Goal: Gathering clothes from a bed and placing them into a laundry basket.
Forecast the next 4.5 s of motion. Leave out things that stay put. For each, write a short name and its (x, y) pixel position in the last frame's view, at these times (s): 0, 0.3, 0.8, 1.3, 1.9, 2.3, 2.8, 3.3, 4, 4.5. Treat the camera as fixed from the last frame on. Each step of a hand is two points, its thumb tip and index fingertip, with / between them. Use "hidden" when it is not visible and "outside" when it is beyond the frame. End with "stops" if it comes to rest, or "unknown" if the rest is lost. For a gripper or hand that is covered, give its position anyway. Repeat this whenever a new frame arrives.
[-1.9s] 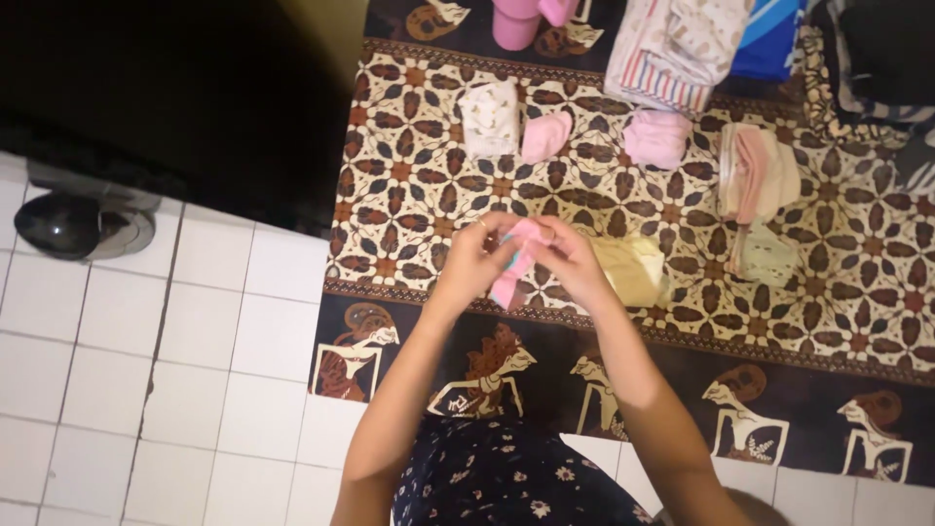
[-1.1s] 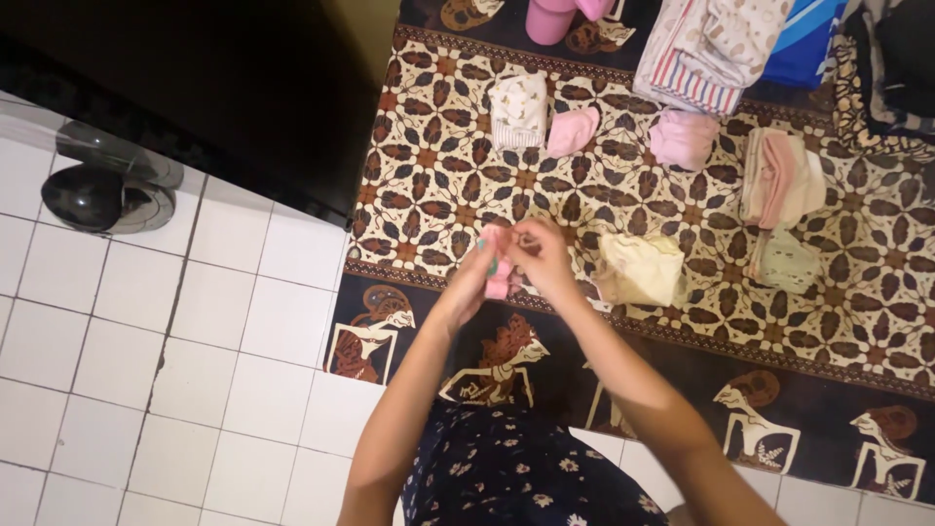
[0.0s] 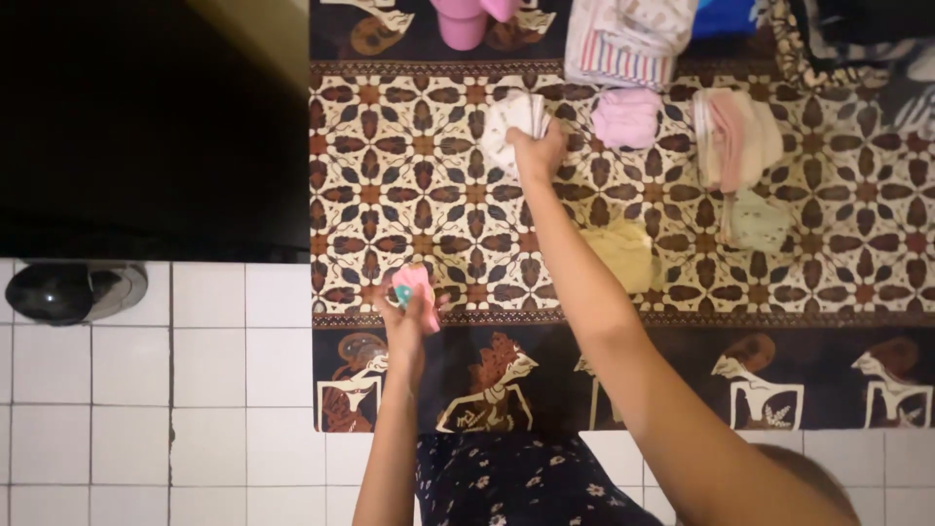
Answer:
pink baby socks with teal detail: (415, 295) (439, 246) hidden hidden hidden hidden hidden hidden hidden hidden
pale yellow folded baby clothes: (619, 256) (619, 256) (619, 256) (619, 256) (619, 256) (619, 256) (628, 238) (625, 255) (624, 420) (818, 509)
white patterned folded baby clothes: (513, 131) (487, 270) (518, 304) (516, 315) (616, 278) (609, 281) (559, 274) (565, 293) (512, 464) outside
lilac-pink folded baby clothes: (625, 117) (625, 117) (625, 117) (621, 138) (614, 318) (607, 318) (570, 304) (573, 327) hidden hidden
mint green folded baby clothes: (757, 222) (757, 222) (757, 222) (757, 222) (757, 222) (742, 217) (660, 265) (638, 286) (673, 517) outside
left hand: (417, 289)/(406, 278) (437, 261)/(450, 245) (505, 305)/(505, 282) (506, 315)/(504, 294) (608, 278)/(601, 259) (601, 277)/(595, 259) (545, 266)/(554, 261) (545, 281)/(560, 278) (487, 477)/(494, 443) outside/(711, 510)
right hand: (509, 143)/(533, 125) (494, 278)/(514, 219) (563, 230)/(556, 197) (624, 148)/(636, 143) (620, 282)/(650, 245) (734, 222)/(780, 216) (657, 263)/(657, 245) (620, 284)/(621, 251) (646, 489)/(617, 449) outside

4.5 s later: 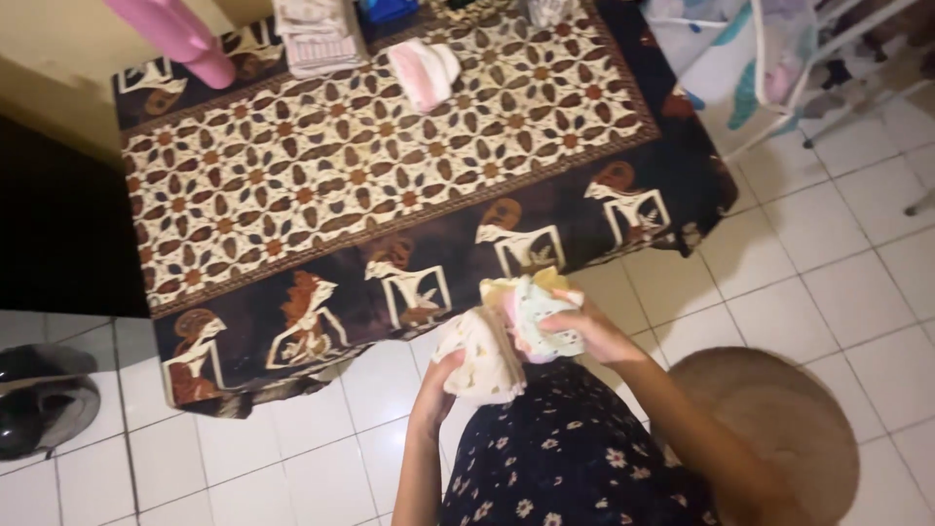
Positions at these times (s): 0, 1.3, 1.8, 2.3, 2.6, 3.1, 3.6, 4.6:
pale yellow folded baby clothes: (532, 291) outside outside outside outside (700, 18) (699, 16) hidden
white patterned folded baby clothes: (479, 357) (796, 66) (753, 94) (759, 38) outside outside outside hidden
mint green folded baby clothes: (546, 321) outside outside outside outside hidden hidden hidden
white laundry basket with blue leaf print: (730, 66) (730, 66) (730, 66) outside outside outside outside outside
left hand: (459, 354)/(466, 331) (793, 82)/(770, 58) (772, 95)/(748, 87) outside outside outside outside (690, 46)/(666, 47)
right hand: (548, 326)/(537, 300) outside outside/(925, 6) outside (718, 10)/(709, 10) (676, 59)/(668, 49) (675, 62)/(663, 57) outside

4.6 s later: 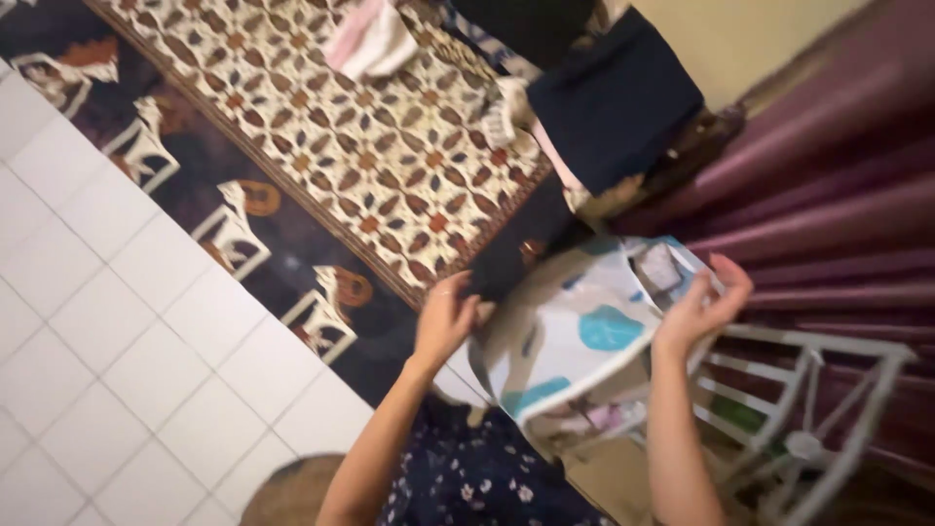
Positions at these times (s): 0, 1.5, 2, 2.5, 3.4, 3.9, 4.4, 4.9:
stack of pink and white baby hats: (371, 39) (371, 39) (371, 39) (371, 39) (481, 101) (871, 401) (736, 401) (557, 339)
grey and white striped socks: (507, 114) (713, 355) hidden hidden hidden (679, 285) (679, 285) hidden
white laundry basket with blue leaf print: (592, 336) (600, 336) (600, 336) (600, 336) (600, 336) (600, 336) (628, 336) (629, 343)
left hand: (475, 302)/(466, 278) (363, 255)/(355, 246) (367, 250)/(358, 243) (373, 244)/(360, 236) (382, 256)/(367, 245) (515, 315)/(506, 284) (576, 300)/(571, 293) (588, 328)/(584, 318)
right hand: (692, 271)/(703, 263) (683, 361)/(681, 364) (706, 355)/(702, 354) (418, 97)/(434, 96) (492, 127)/(499, 116) (827, 409)/(877, 401) (716, 407)/(728, 401) (554, 361)/(584, 341)

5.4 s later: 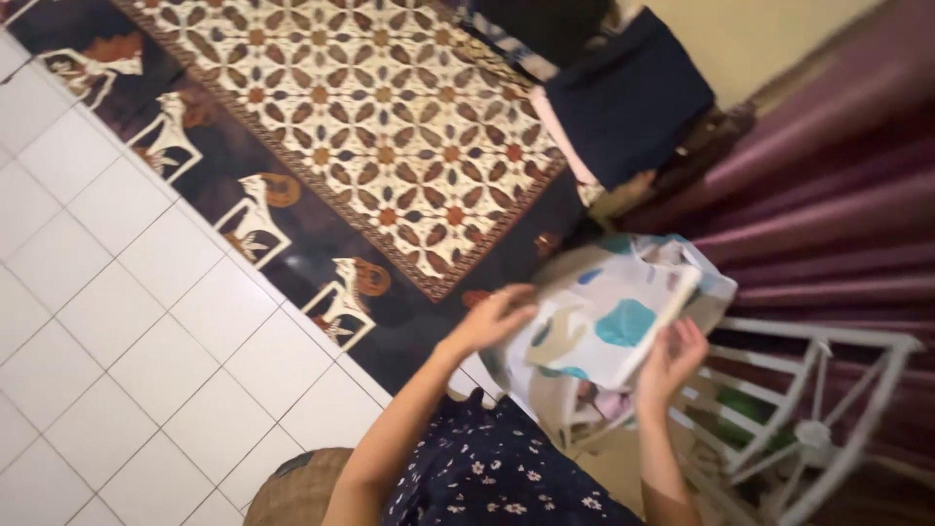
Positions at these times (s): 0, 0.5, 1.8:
white laundry basket with blue leaf print: (606, 329) (576, 326) (415, 162)
left hand: (528, 312)/(528, 288) (297, 288)/(299, 277) (193, 93)/(182, 64)
right hand: (661, 331)/(688, 324) (559, 352)/(593, 342) outside

